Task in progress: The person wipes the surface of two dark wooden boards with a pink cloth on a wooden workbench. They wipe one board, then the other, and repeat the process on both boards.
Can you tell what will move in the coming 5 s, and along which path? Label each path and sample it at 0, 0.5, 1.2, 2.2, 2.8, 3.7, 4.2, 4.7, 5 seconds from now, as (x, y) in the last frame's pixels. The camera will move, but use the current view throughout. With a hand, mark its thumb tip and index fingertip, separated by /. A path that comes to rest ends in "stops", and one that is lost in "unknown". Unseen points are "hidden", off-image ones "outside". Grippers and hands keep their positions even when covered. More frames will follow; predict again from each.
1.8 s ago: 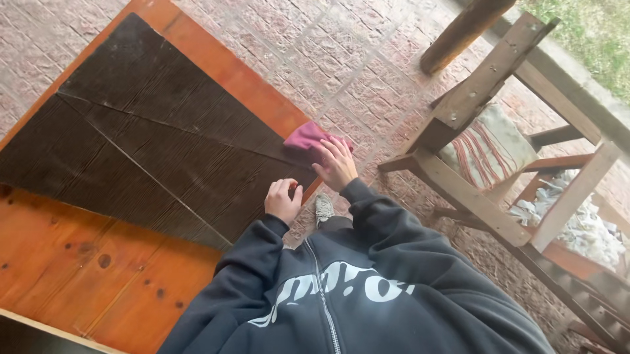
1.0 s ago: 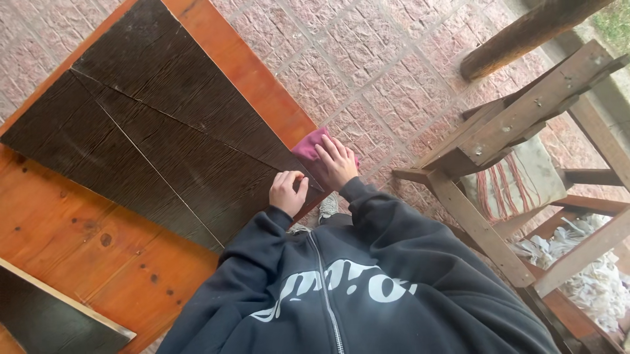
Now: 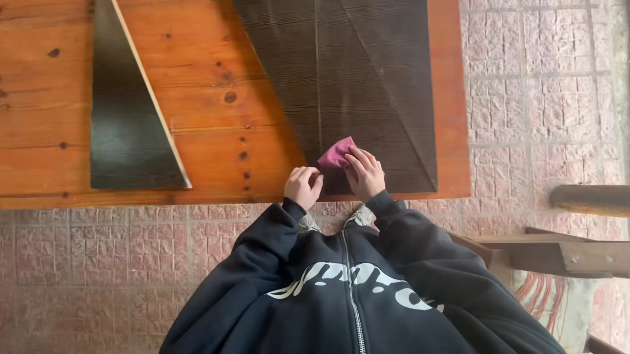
pink cloth: (340, 154) (322, 197) (323, 190) (320, 188) (311, 187) (302, 177) (329, 166) (324, 157) (315, 156)
left hand: (324, 177)/(321, 176) (311, 218)/(300, 202) (314, 208)/(301, 190) (304, 198)/(291, 172) (294, 208)/(287, 184) (287, 197)/(275, 173) (309, 192)/(293, 171) (298, 176)/(290, 150) (293, 178)/(288, 154)
right hand: (344, 167)/(342, 153) (322, 207)/(323, 194) (311, 200)/(318, 188) (311, 194)/(296, 184) (300, 189)/(288, 180) (289, 180)/(278, 170) (315, 171)/(306, 161) (311, 163)/(300, 151) (301, 161)/(293, 148)

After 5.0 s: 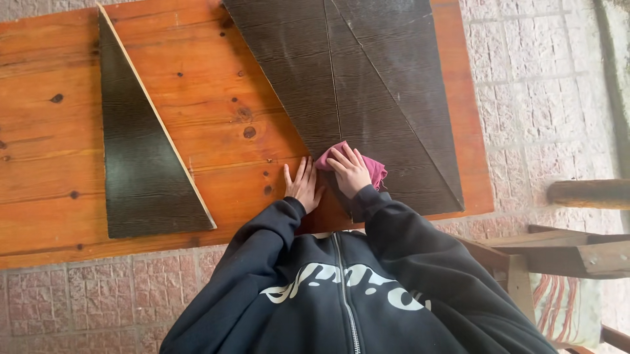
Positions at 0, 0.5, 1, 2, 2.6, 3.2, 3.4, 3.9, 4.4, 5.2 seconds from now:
pink cloth: (348, 162) (349, 156) (358, 155) (358, 149) (345, 146) (343, 139) (332, 144) (333, 138) (336, 136) (320, 134)
left hand: (326, 186)/(317, 161) (325, 183)/(321, 161) (331, 186)/(321, 160) (340, 180)/(329, 157) (335, 183)/(324, 160) (323, 171)/(310, 150) (321, 172)/(309, 151) (317, 176)/(305, 155) (314, 157)/(302, 143) (297, 167)/(290, 152)
right hand: (334, 168)/(324, 156) (333, 164)/(322, 153) (343, 163)/(334, 150) (344, 156)/(332, 147) (331, 154)/(321, 142) (327, 146)/(318, 133) (318, 151)/(308, 139) (318, 145)/(308, 132) (320, 141)/(310, 129) (304, 138)/(297, 125)

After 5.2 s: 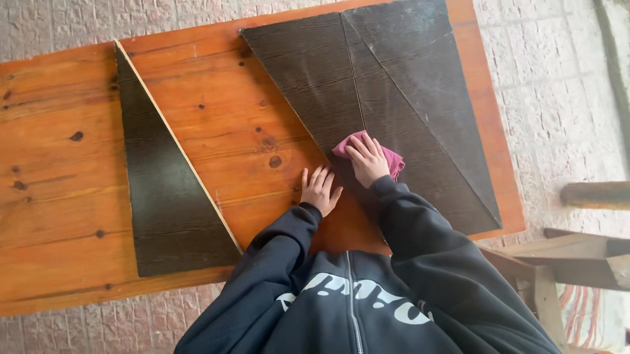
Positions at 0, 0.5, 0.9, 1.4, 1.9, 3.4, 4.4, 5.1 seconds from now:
pink cloth: (367, 152) (380, 164) (381, 149) (385, 128) (385, 139) (380, 122) (356, 125) (363, 121)
left hand: (345, 187)/(336, 172) (365, 188)/(354, 175) (364, 172)/(345, 153) (357, 160)/(337, 145) (361, 162)/(339, 142) (352, 155)/(333, 140) stops
right hand: (350, 156)/(342, 144) (363, 172)/(353, 164) (365, 153)/(358, 142) (368, 135)/(359, 122) (370, 148)/(360, 136) (363, 128)/(354, 117) (342, 132)/(333, 121) (349, 126)/(340, 115)

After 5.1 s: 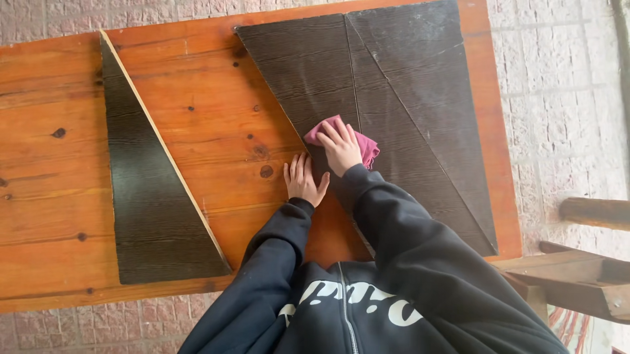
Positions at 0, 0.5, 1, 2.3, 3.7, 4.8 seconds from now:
pink cloth: (341, 139) (357, 128) (365, 122) (360, 96) (327, 99) (325, 88)
left hand: (330, 172)/(313, 155) (321, 164)/(304, 144) (316, 144)/(300, 130) (315, 138)/(297, 116) (313, 136)/(295, 115) (313, 103)/(288, 82)
right hand: (326, 142)/(317, 130) (340, 128)/(334, 114) (347, 124)/(339, 111) (342, 101)/(332, 87) (310, 105)/(299, 93) (312, 94)/(298, 81)

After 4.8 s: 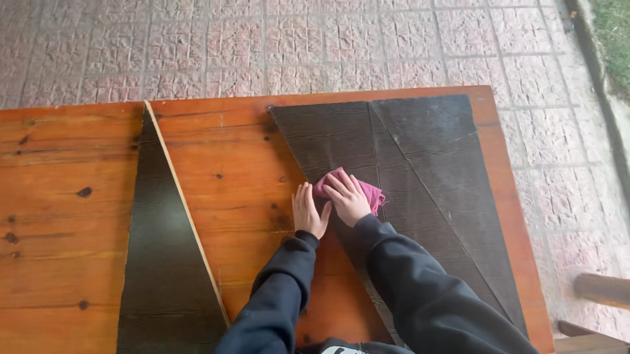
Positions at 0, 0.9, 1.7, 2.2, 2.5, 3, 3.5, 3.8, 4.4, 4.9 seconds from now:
pink cloth: (346, 189) (366, 172) (360, 170) (346, 180) (335, 161) (338, 167) (360, 161) (353, 153) (350, 142) (355, 137)
left hand: (334, 201)/(312, 182) (334, 206)/(312, 189) (332, 206)/(311, 188) (336, 206)/(314, 186) (330, 204)/(309, 187) (325, 210)/(301, 191) (322, 206)/(302, 189) (322, 210)/(302, 194) (320, 205)/(301, 190) (324, 203)/(304, 188)
right hand: (333, 193)/(322, 182) (348, 177)/(343, 166) (343, 174)/(337, 162) (332, 183)/(323, 172) (318, 167)/(311, 155) (321, 172)/(314, 160) (341, 162)/(338, 148) (334, 157)/(331, 144) (332, 144)/(328, 132) (336, 141)/(330, 128)

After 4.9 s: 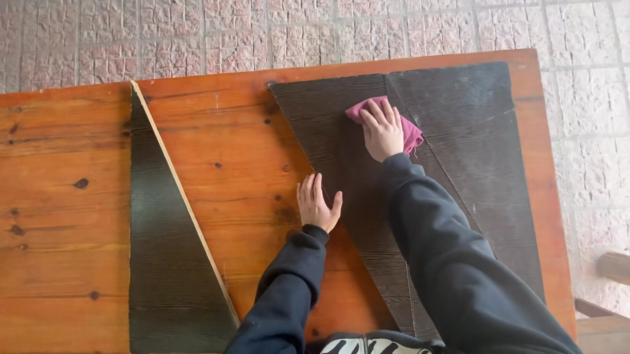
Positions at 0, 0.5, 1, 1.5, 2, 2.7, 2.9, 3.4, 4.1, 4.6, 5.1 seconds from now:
pink cloth: (384, 121) (373, 135) (348, 123) (333, 125) (328, 132) (350, 133) (351, 125) (376, 83) (375, 59) (383, 42) (337, 63)
left hand: (341, 194)/(321, 175) (342, 190)/(323, 171) (326, 171)/(308, 154) (324, 174)/(305, 156) (326, 175)/(307, 157) (327, 166)/(305, 141) (320, 154)/(302, 134) (321, 141)/(297, 117) (328, 137)/(313, 112) (327, 129)/(313, 104) (325, 130)/(319, 110)
right hand: (362, 124)/(357, 108) (353, 137)/(346, 123) (332, 129)/(324, 115) (315, 134)/(306, 121) (309, 138)/(301, 125) (332, 140)/(323, 126) (332, 130)/(327, 115) (355, 85)/(353, 68) (350, 62)/(349, 43) (354, 42)/(354, 22) (314, 69)/(306, 53)

